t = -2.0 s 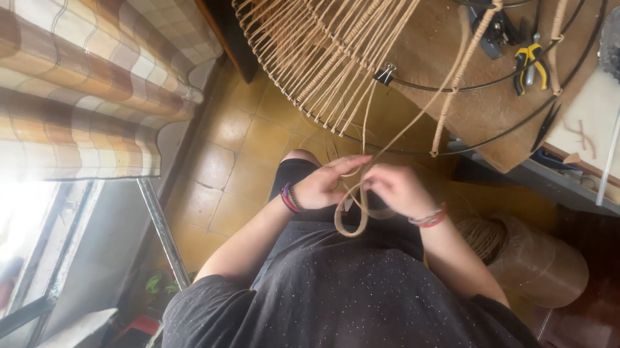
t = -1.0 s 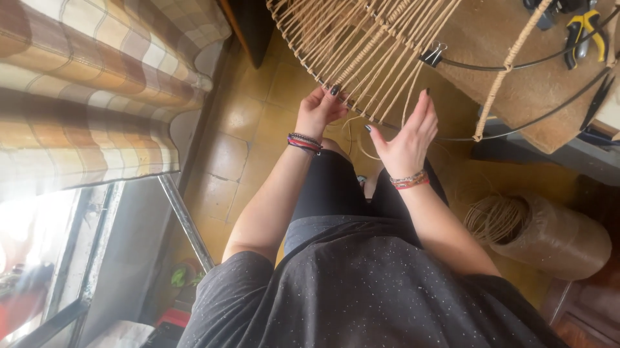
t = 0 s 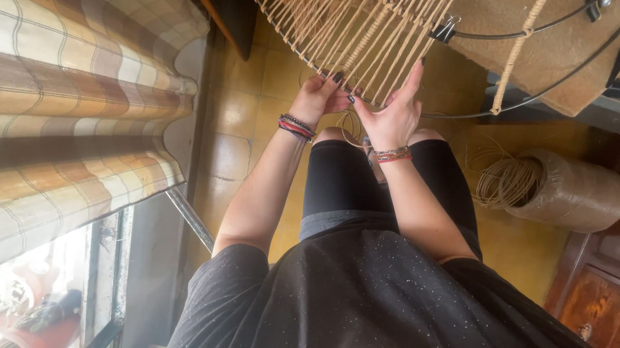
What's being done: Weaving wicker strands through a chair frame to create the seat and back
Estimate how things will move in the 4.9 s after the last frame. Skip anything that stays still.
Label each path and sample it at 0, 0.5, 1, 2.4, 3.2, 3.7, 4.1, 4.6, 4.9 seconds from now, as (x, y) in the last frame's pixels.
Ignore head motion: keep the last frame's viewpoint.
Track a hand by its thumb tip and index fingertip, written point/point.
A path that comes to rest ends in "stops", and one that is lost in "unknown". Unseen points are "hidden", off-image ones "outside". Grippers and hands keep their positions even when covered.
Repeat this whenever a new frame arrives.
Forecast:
black binder clip: (445, 31) (445, 31) (445, 31) (445, 31) (445, 31) (445, 31) (445, 31) (445, 31) (465, 12)
long tan wicker strand: (358, 143) (356, 140) (353, 149) (366, 139) (376, 144) (401, 146) (400, 136) (395, 113) (397, 113)
left hand: (336, 78)/(340, 87) (337, 78)/(340, 85) (337, 72)/(355, 87) (336, 74)/(364, 100) (333, 75)/(373, 104) (331, 77)/(390, 107) (331, 76)/(385, 107) (398, 116)/(402, 119) (398, 113)/(399, 119)
right hand: (354, 94)/(421, 66) (351, 94)/(420, 67) (362, 99)/(420, 66) (373, 107)/(400, 121) (382, 110)/(401, 114) (394, 113)/(411, 114) (392, 111)/(416, 119) (473, 26)/(477, 3) (480, 10)/(480, 2)

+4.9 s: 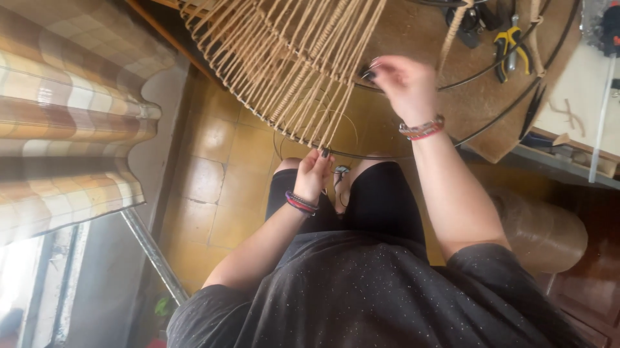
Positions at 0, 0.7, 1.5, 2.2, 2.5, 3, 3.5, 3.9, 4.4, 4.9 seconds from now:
black binder clip: (368, 72) (477, 96) stops
long tan wicker strand: (325, 152) (331, 153) (332, 151) (350, 228) (343, 195) (336, 189) (335, 215) (334, 210) (335, 179) (336, 195)
left hand: (326, 152)/(328, 157) (328, 157)/(340, 164) (329, 128)/(333, 127) (327, 171)/(337, 177) (328, 175)/(332, 182) (332, 182)/(336, 200) (329, 188)/(333, 203) (329, 183)/(323, 199) (326, 182)/(323, 196) (328, 191)/(316, 197)
right hand: (379, 72)/(378, 66) (463, 129)/(475, 109) (336, 146)/(334, 151) (391, 209)/(378, 211) (355, 220)/(354, 223) (339, 214)/(341, 217) (351, 215)/(347, 218) (348, 214)/(349, 219) (351, 220)/(348, 217) (349, 198)/(337, 192)

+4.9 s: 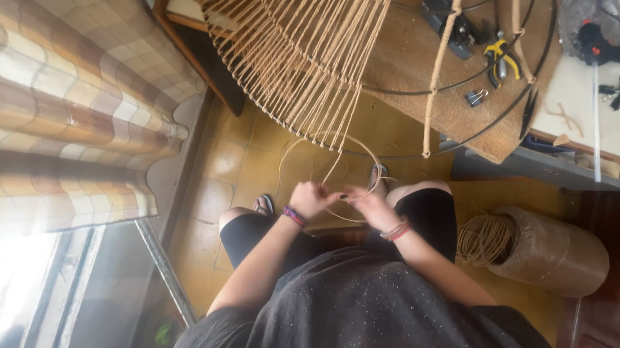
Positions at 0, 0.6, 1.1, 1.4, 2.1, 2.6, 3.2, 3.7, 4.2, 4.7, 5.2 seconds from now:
long tan wicker strand: (347, 195) (346, 200) (344, 195) (354, 201) (346, 146) (368, 172) (339, 166) (371, 63) (375, 138) (358, 195) (363, 166)
left hand: (339, 190)/(327, 199) (329, 183)/(318, 192) (335, 183)/(329, 196) (333, 184)/(328, 186) (350, 107)/(344, 111) (365, 194)/(372, 191) (325, 179)/(322, 172) (365, 68)/(361, 71) (352, 164)/(348, 177) (359, 141)/(362, 147) (350, 147)/(356, 151)
right hand: (360, 198)/(348, 193) (372, 186)/(360, 189) (364, 204)/(358, 202) (377, 184)/(361, 176) (360, 135)/(356, 135) (362, 84)/(361, 87) (376, 59)/(371, 59) (378, 67)/(376, 60) (399, 87)/(382, 98) (381, 194)/(375, 193) (372, 171)/(368, 178)

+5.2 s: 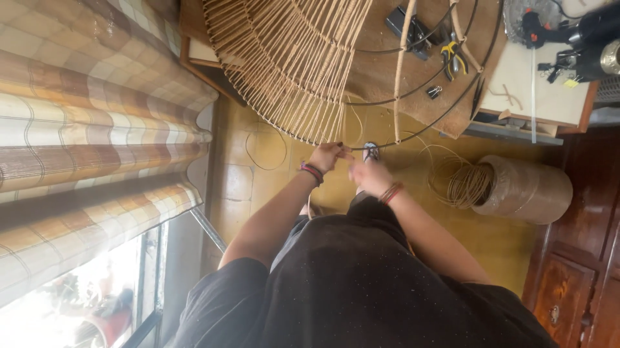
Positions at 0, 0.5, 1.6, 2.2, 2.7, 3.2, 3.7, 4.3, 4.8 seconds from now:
long tan wicker strand: (351, 159) (344, 172) (359, 172) (355, 139) (359, 140) (355, 147) (364, 148) (360, 151) (371, 153)
left hand: (341, 147)/(346, 148) (341, 143)/(350, 151) (347, 141)/(357, 146) (343, 148)/(340, 151) (347, 149)/(346, 147) (349, 145)/(351, 144) (358, 142)/(364, 141) (349, 155)/(352, 133) (359, 140)/(348, 121)
right hand: (356, 163)/(354, 168) (354, 179)/(349, 186) (354, 198)/(358, 205) (370, 134)/(364, 134) (376, 150)/(371, 156) (373, 150)/(370, 152) (384, 160)/(380, 163) (381, 149)/(380, 151) (427, 81)/(419, 84)

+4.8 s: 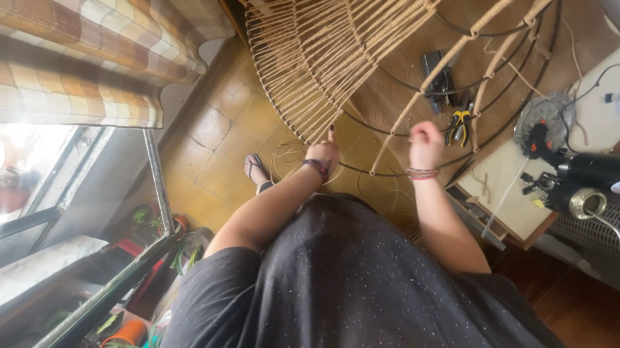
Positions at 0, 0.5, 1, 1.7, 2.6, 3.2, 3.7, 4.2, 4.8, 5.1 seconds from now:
long tan wicker strand: (334, 169) (358, 124) (390, 60) (389, 91) (337, 149) (371, 122) (337, 129) (329, 153) (321, 161) (347, 140)
left hand: (331, 151)/(331, 129) (359, 140)/(359, 108) (387, 63)/(387, 57) (377, 74)/(376, 82) (351, 125)/(357, 127) (337, 118)/(337, 117) (344, 116)/(338, 128) (343, 116)/(348, 127) (339, 117)/(345, 128) (336, 126)/(340, 121)
right hand: (417, 133)/(409, 131) (346, 97)/(343, 99) (388, 50)/(379, 48) (426, 86)/(427, 94) (350, 169)/(349, 169) (426, 76)/(414, 69) (344, 139)/(338, 135) (325, 177)/(323, 183) (330, 179)/(327, 180) (366, 149)/(357, 145)

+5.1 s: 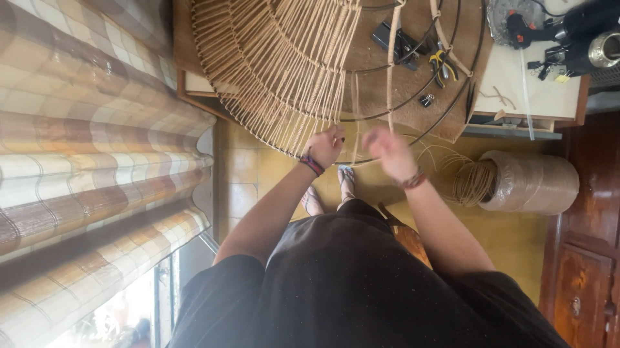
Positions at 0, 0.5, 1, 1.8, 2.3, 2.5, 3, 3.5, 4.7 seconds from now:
long tan wicker strand: (356, 145) (356, 136) (352, 172) (357, 93) (367, 22) (372, 10) (377, 20) (373, 78) (356, 115)
left hand: (339, 140)/(340, 133) (338, 139)/(342, 130) (338, 142)/(335, 113) (384, 99)/(372, 96) (360, 38)/(364, 35) (366, 3)/(373, 10) outside/(367, 1) (351, 111)/(355, 124) (348, 112)/(351, 120)
right hand: (376, 142)/(366, 144) (376, 136)/(366, 135) (373, 140)/(367, 143) (345, 73)/(354, 81) (362, 15)/(357, 19) (358, 20)/(357, 29) (374, 3)/(368, 37) (384, 19)/(376, 23) (366, 140)/(356, 143)

